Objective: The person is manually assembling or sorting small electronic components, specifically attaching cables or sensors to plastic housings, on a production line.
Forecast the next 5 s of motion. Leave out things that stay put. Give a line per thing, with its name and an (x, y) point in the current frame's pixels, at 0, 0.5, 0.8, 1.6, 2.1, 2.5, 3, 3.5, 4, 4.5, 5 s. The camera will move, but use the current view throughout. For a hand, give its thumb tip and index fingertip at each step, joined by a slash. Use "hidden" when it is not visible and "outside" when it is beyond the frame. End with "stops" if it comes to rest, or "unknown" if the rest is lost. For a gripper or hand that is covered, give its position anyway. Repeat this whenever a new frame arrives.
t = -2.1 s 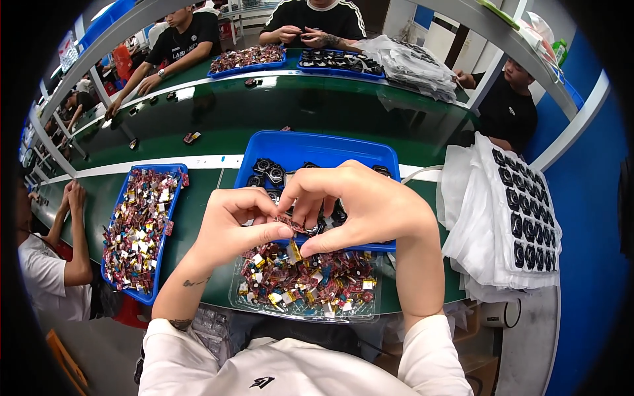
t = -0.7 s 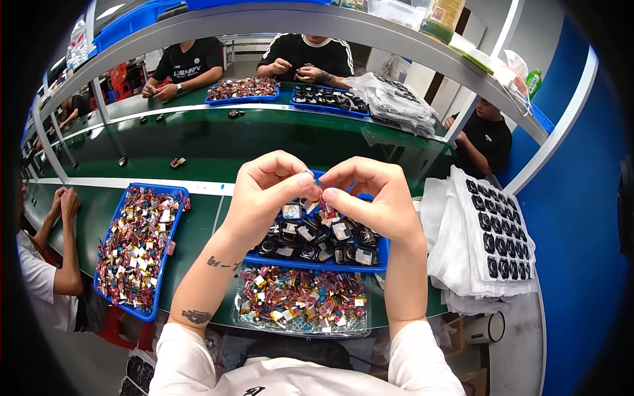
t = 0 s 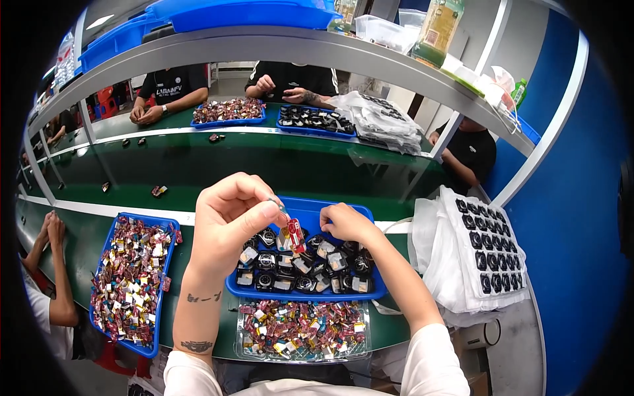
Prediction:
red circuit board with wired battery and speaker: (295, 236) (298, 235) (307, 221) (345, 223) (344, 225) (347, 224) (353, 223) (363, 212) (356, 222) (349, 215) (327, 215)
left hand: (272, 206)/(269, 203) (276, 206)/(271, 206) (290, 200)/(290, 200) (312, 213)/(309, 217) (322, 234)/(318, 212) (321, 240)/(318, 233) (291, 200)/(288, 204) (320, 287)/(319, 277) (319, 250)/(272, 242) (311, 218)/(298, 203) (325, 227)/(318, 226)
right hand: (325, 228)/(325, 224) (384, 22)/(384, 16) (296, 225)/(306, 194) (337, 224)/(338, 220) (336, 226)/(339, 224) (339, 226)/(341, 222) (344, 228)/(343, 222) (352, 215)/(353, 206) (347, 222)/(352, 215) (334, 223)/(335, 214) (334, 219)/(332, 206)

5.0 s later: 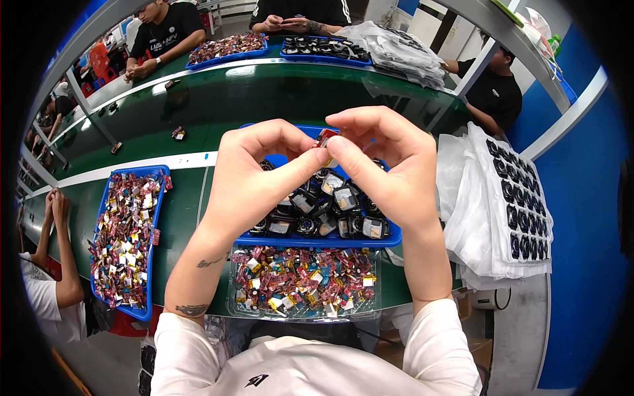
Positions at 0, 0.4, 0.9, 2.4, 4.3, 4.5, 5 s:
red circuit board with wired battery and speaker: (325, 138) (328, 147) (313, 138) (261, 131) (274, 132) (270, 131) (275, 131)
black plastic watch housing: hidden hidden hidden (303, 197) (309, 135) stops
left hand: (323, 154)/(315, 153) (320, 160)/(311, 160) (310, 146)/(311, 157) (289, 121)/(285, 119) (300, 125)/(285, 117) (296, 124)/(274, 128) (294, 124)/(261, 142)
right hand: (334, 141)/(332, 124) (340, 138)/(347, 134) (316, 179)/(313, 167) (309, 202)/(298, 190) (308, 137)/(309, 116) stops

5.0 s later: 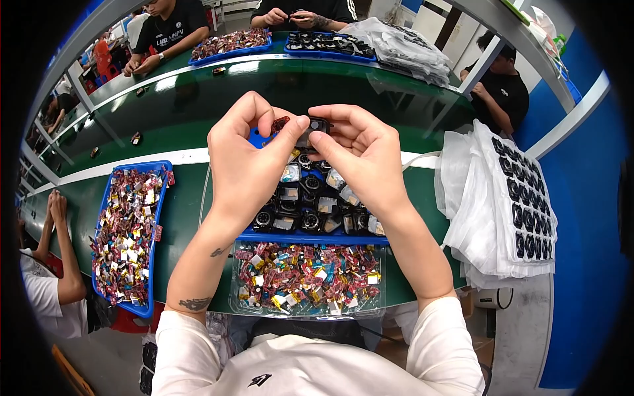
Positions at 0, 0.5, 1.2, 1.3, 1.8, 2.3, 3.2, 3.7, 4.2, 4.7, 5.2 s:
red circuit board with wired battery and speaker: (282, 124) (314, 130) (337, 109) (333, 109) (231, 122) (157, 126) stops
black plastic watch housing: (315, 130) (320, 112) (343, 105) (342, 102) (229, 123) (155, 129) stops
red circuit board with wired battery and speaker: hidden hidden hidden hidden hidden hidden (257, 276) (311, 159) (338, 125) (339, 136) (316, 134)
left hand: (301, 118)/(266, 136) (307, 123)/(291, 127) (318, 137)/(314, 130) (315, 132)/(309, 126) (228, 117)/(221, 123) (272, 152)/(256, 158) (263, 279)/(265, 272) (305, 161)/(308, 140) (324, 128)/(324, 119) (325, 152)/(343, 125) (319, 143)/(321, 129)
right hand: (314, 135)/(312, 113) (332, 127)/(328, 118) (336, 126)/(340, 113) (336, 127)/(338, 113) (399, 104)/(398, 89) (384, 115)/(376, 124) (317, 186)/(318, 172) (337, 162)/(353, 133) (344, 137)/(350, 131) (348, 139)/(340, 145) (360, 141)/(346, 125)

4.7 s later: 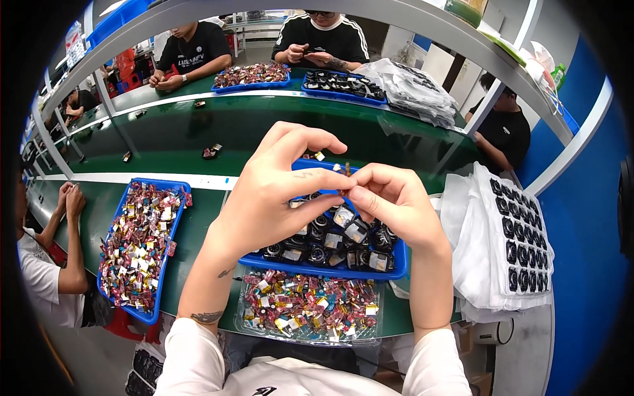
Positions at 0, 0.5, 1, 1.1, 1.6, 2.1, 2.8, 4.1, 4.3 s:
red circuit board with wired battery and speaker: (348, 182) (328, 179) (319, 179) (318, 176) (325, 181) (295, 145) (294, 158) (311, 175) (312, 173)
black plastic watch housing: hidden hidden hidden hidden hidden hidden (331, 237) (348, 165) (345, 165)
left hand: (336, 195)/(352, 174) (330, 187)/(333, 175) (346, 186)/(340, 186) (345, 183)/(343, 182) (355, 189)/(353, 190) (313, 145)/(317, 147) (323, 162)/(322, 162) (335, 164)/(339, 165) (335, 163)/(337, 166)
right hand: (355, 185)/(349, 189) (365, 186)/(355, 172) (362, 188)/(359, 174) (364, 184)/(364, 164) (370, 183)/(378, 175) (333, 241)/(334, 237) (343, 238)/(327, 229) (348, 167)/(348, 144) (346, 169)/(347, 150)

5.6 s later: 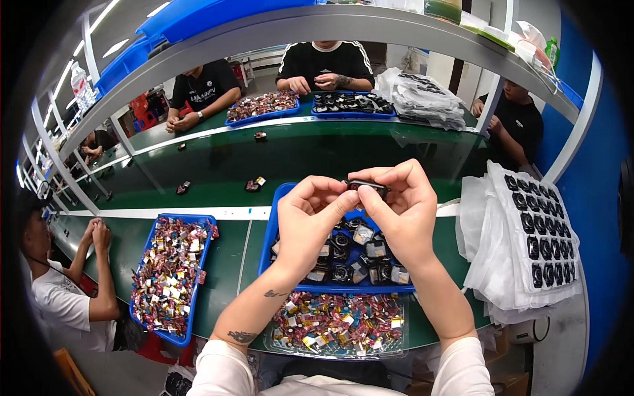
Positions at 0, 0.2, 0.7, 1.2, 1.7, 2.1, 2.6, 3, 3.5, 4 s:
red circuit board with wired battery and speaker: (359, 192) (354, 188) (372, 158) (367, 175) (351, 177) stops
black plastic watch housing: (367, 188) (358, 185) (372, 154) (365, 173) (349, 176) stops
tangled red circuit boards with wired batteries: hidden hidden hidden hidden hidden (331, 320) (347, 270) (363, 237) (339, 220) (344, 223)
left hand: (351, 195)/(344, 187) (348, 192)/(341, 186) (371, 151)/(360, 152) (364, 162)/(355, 159) (321, 235)/(320, 229) (331, 323)/(329, 314) (343, 277)/(339, 268) (348, 241)/(347, 234) (331, 225)/(323, 211) (340, 231)/(337, 220)
right hand: (365, 189)/(381, 180) (361, 187)/(372, 180) (461, 352)/(448, 311) (443, 352)/(437, 339) (392, 363)/(384, 361) (366, 279)/(368, 274) (358, 281)/(363, 266) (372, 238)/(373, 234) (362, 231)/(352, 212) (356, 227)/(353, 212)

